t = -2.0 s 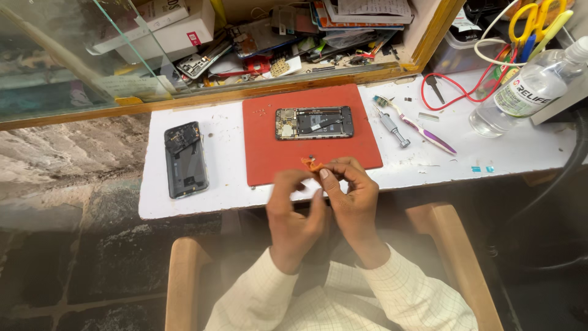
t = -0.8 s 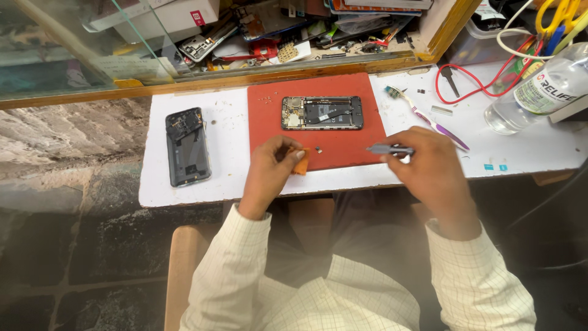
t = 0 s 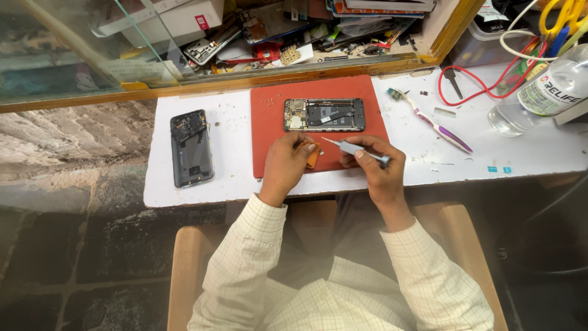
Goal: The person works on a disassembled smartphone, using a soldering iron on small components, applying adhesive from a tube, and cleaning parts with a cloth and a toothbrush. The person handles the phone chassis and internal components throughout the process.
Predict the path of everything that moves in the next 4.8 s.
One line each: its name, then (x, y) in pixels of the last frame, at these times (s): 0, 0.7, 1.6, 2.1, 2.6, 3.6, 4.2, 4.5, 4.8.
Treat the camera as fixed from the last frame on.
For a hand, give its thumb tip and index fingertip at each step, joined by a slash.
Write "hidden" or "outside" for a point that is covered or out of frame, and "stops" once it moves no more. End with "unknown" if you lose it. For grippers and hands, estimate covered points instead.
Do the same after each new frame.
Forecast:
right hand: (357, 153)/(351, 144) (352, 154)/(352, 145) (332, 154)/(335, 144) (332, 154)/(334, 145) (340, 152)/(342, 142) (331, 154)/(333, 146) (335, 155)/(337, 145) (333, 156)/(334, 145) (331, 155)/(332, 146)

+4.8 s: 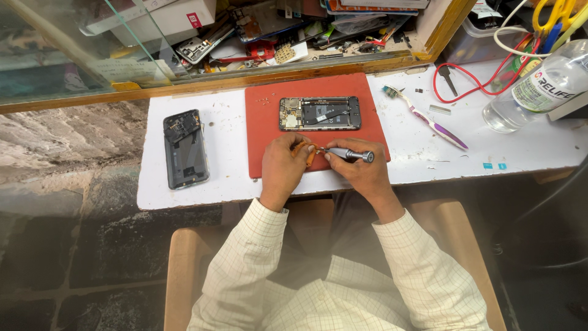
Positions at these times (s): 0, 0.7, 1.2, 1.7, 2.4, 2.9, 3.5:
orange cloth: (310, 155) (309, 157) (311, 157) (311, 155) (240, 132) (233, 128) (227, 122)
grey precision screwdriver: (348, 154) (359, 148) (350, 152) (348, 153) (418, 103) (418, 108) (431, 82)
left hand: (311, 145)/(308, 145) (308, 144)/(306, 142) (312, 145)/(309, 145) (312, 145)/(309, 144) (236, 120)/(235, 119) (230, 123)/(225, 115) (232, 127)/(219, 109)
right hand: (328, 155)/(329, 146) (338, 149)/(338, 141) (330, 155)/(331, 145) (328, 155)/(329, 147) (402, 96)/(411, 119) (400, 100)/(407, 112) (413, 98)/(435, 95)

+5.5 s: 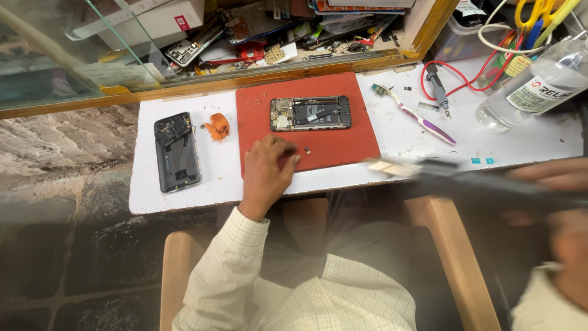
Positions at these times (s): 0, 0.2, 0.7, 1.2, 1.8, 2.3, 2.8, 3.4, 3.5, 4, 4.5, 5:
black hot air gun handpiece: (478, 187) (418, 184) (386, 161) (397, 167) (407, 163) (390, 165) (398, 166) (387, 158) (387, 158) (388, 163) (391, 160) (407, 162)
left hand: (297, 158)/(293, 151) (300, 160)/(298, 151) (300, 159)/(299, 150) (302, 158)/(299, 149) (312, 151)/(311, 147) (297, 151)/(302, 146) (312, 154)/(305, 151) (307, 152)/(306, 150) (307, 152)/(306, 150) (296, 144)/(296, 143) (286, 142)/(288, 133) (308, 146)/(302, 146)
right hand: (518, 229)/(511, 201) (434, 199)/(432, 174) (387, 167)/(387, 147) (402, 172)/(401, 152) (416, 171)/(418, 151) (398, 173)/(397, 154) (406, 174)/(408, 153) (395, 163)/(395, 146) (396, 163)/(395, 146) (396, 171)/(397, 150) (399, 167)/(400, 148) (419, 170)/(419, 151)

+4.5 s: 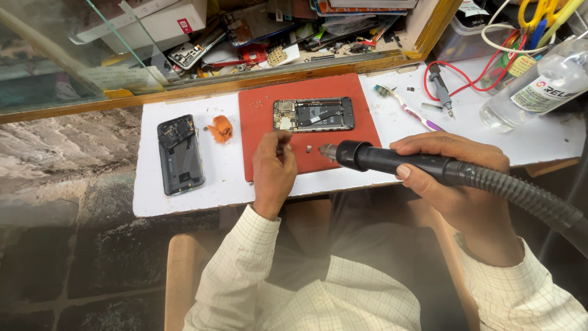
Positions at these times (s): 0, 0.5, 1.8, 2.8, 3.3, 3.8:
black hot air gun handpiece: (393, 162) (409, 163) (395, 174) hidden hidden (488, 90)
left hand: (288, 145)/(289, 136) (309, 148)/(304, 149) (289, 157)/(295, 152) (272, 153)/(278, 139) (270, 152)/(277, 136) (283, 138)/(261, 90)
right hand: (401, 169)/(402, 149) (422, 171)/(421, 152) (401, 182)/(402, 161) unknown

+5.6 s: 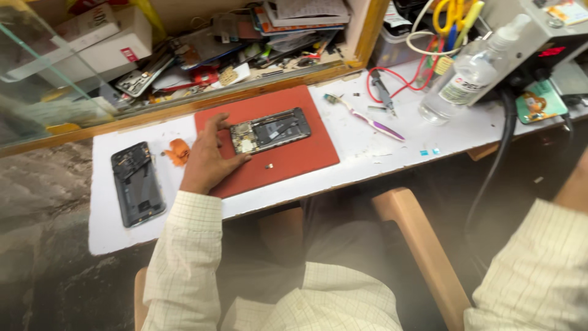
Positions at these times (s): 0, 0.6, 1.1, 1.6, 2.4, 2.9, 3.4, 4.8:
open smartphone chassis: (270, 131) (271, 132) (271, 133) (271, 133) (269, 123) (267, 119) (247, 110) (251, 128)
left hand: (249, 160)/(225, 115) (251, 163)/(229, 119) (250, 164)/(227, 118) (251, 164)/(227, 117) (249, 152)/(228, 110) (241, 139)/(222, 99) (219, 94)/(222, 81) (225, 102)/(230, 96)

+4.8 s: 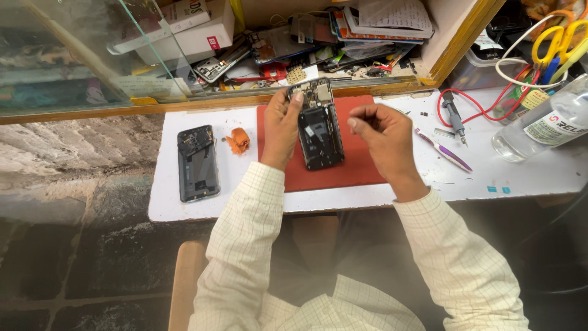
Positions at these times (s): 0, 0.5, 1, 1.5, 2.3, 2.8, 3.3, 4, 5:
tiny phone component: hidden hidden hidden (368, 149) (344, 173) (329, 189) (346, 151) (340, 140) hidden
open smartphone chassis: (317, 124) (319, 138) (314, 146) (325, 153) (328, 157) (326, 157) (321, 156) stops
left hand: (299, 95)/(303, 90) (294, 116)/(292, 104) (281, 144)/(275, 130) (291, 175)/(282, 151) (304, 166)/(285, 142) (339, 137)/(347, 114) (349, 150)/(345, 150) (342, 139)/(336, 140) (335, 119)/(329, 119)
right hand: (351, 123)/(352, 116) (320, 116)/(316, 99) (361, 156)/(356, 146) (371, 151)/(369, 139) (364, 144)/(358, 137) (334, 189)/(331, 184) (356, 152)/(362, 148) (377, 154)/(379, 151) (419, 133)/(422, 129)

